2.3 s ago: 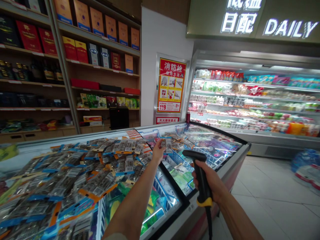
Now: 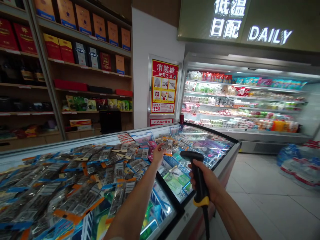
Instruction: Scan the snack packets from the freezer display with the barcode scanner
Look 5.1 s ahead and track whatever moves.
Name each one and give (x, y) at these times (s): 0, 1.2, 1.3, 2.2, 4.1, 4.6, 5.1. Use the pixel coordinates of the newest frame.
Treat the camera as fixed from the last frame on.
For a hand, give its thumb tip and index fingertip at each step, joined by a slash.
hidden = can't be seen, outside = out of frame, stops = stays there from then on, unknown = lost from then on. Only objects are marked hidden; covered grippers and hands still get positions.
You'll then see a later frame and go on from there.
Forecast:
black and yellow barcode scanner: (198, 177) (200, 174) (200, 174) (211, 171) (200, 178) (204, 177) (208, 176)
clear snack packet with orange edge: (167, 146) (161, 147) (157, 150) hidden hidden hidden hidden
left hand: (165, 151)/(165, 143) (160, 152)/(159, 145) (155, 150)/(154, 145) (167, 147)/(167, 144) unknown
right hand: (193, 160)/(190, 166) (195, 158)/(192, 164) (195, 159)/(193, 165) (205, 158)/(202, 162) (194, 162)/(191, 168) (198, 162)/(196, 167) (202, 161)/(200, 166)

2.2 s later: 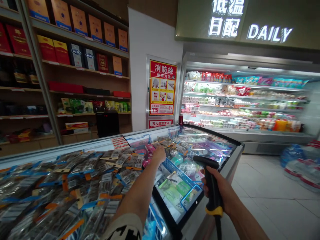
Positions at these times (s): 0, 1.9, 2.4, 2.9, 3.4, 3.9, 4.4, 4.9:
black and yellow barcode scanner: (212, 184) (200, 194) (205, 192) (210, 191) (213, 184) (215, 192) (204, 200) (204, 200)
clear snack packet with orange edge: hidden hidden hidden hidden hidden (172, 161) (163, 152) (164, 152)
right hand: (205, 167)/(202, 172) (192, 174)/(189, 181) (197, 174)/(194, 179) (202, 172)/(199, 178) (205, 168)/(203, 173) (207, 172)/(204, 178) (195, 176)/(192, 185) (196, 175)/(193, 184)

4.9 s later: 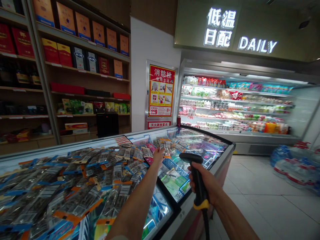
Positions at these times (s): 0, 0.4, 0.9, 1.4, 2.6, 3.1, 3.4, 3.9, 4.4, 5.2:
black and yellow barcode scanner: (198, 179) (197, 178) (195, 175) (193, 173) (208, 170) (204, 174) (201, 173) (198, 175) (198, 175) (198, 171)
clear snack packet with orange edge: (166, 149) (165, 148) (165, 148) (155, 154) hidden hidden hidden hidden hidden hidden
clear snack packet with orange edge: hidden hidden hidden hidden (175, 152) (170, 152) (169, 147) (166, 147) (165, 148) hidden
left hand: (165, 148)/(163, 148) (165, 148)/(163, 148) (163, 148)/(162, 148) (155, 150)/(153, 147) (176, 154)/(175, 153) (170, 157)/(169, 155) (166, 152)/(167, 151) (165, 152)/(165, 149) (164, 149)/(162, 149) unknown
right hand: (192, 163)/(190, 169) (192, 162)/(189, 168) (189, 159)/(186, 165) (188, 159)/(187, 165) (202, 159)/(201, 163) (198, 160)/(196, 165) (195, 159)/(193, 164) (193, 160)/(190, 166) (192, 159)/(189, 165) (192, 157)/(190, 162)

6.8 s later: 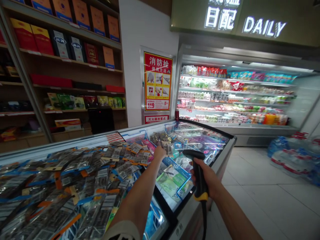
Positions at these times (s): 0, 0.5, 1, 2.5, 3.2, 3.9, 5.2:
black and yellow barcode scanner: (199, 173) (197, 177) (200, 176) (200, 181) (201, 183) (203, 187) (191, 184)
right hand: (194, 159)/(191, 164) (190, 159)/(188, 166) (192, 159)/(189, 165) (193, 162)/(190, 169) (193, 162)/(189, 169) (194, 165)/(191, 173) (183, 163)/(180, 170)

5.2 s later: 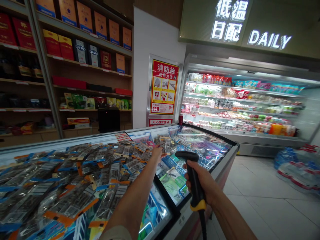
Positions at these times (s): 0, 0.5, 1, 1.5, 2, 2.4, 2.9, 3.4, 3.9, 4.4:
black and yellow barcode scanner: (194, 179) (188, 174) (207, 171) (220, 170) (210, 172) (211, 178) (204, 180) (200, 183) stops
clear snack packet with blue edge: hidden hidden hidden hidden hidden hidden (175, 157) (170, 148) (169, 148) (164, 156)
left hand: (163, 148)/(163, 144) (166, 149)/(165, 145) (143, 141)/(141, 138) (191, 149)/(191, 146) (177, 153)/(174, 155) (181, 159)/(180, 155) (175, 160)/(173, 153) (167, 148)/(167, 142) (164, 149)/(166, 145) (164, 162)/(165, 153)
right hand: (187, 161)/(185, 167) (183, 157)/(181, 163) (203, 159)/(202, 163) (216, 158)/(213, 161) (207, 159)/(205, 163) (206, 163)/(203, 169) (199, 164)/(196, 169) (195, 165)/(191, 171) stops

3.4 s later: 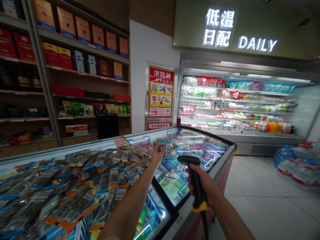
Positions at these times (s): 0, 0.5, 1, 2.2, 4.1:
black and yellow barcode scanner: (195, 182) (194, 182) (196, 182) (182, 178) (122, 152)
clear snack packet with blue edge: (167, 150) (167, 151) (162, 159) (143, 148) hidden
left hand: (165, 151)/(164, 145) (161, 151)/(164, 147) (162, 165)/(163, 156) (144, 156)/(144, 147) (123, 145)/(128, 150)
right hand: (190, 165)/(187, 171) (189, 164)/(185, 170) (191, 165)/(187, 171) (179, 161)/(175, 167) (100, 221)/(96, 220)

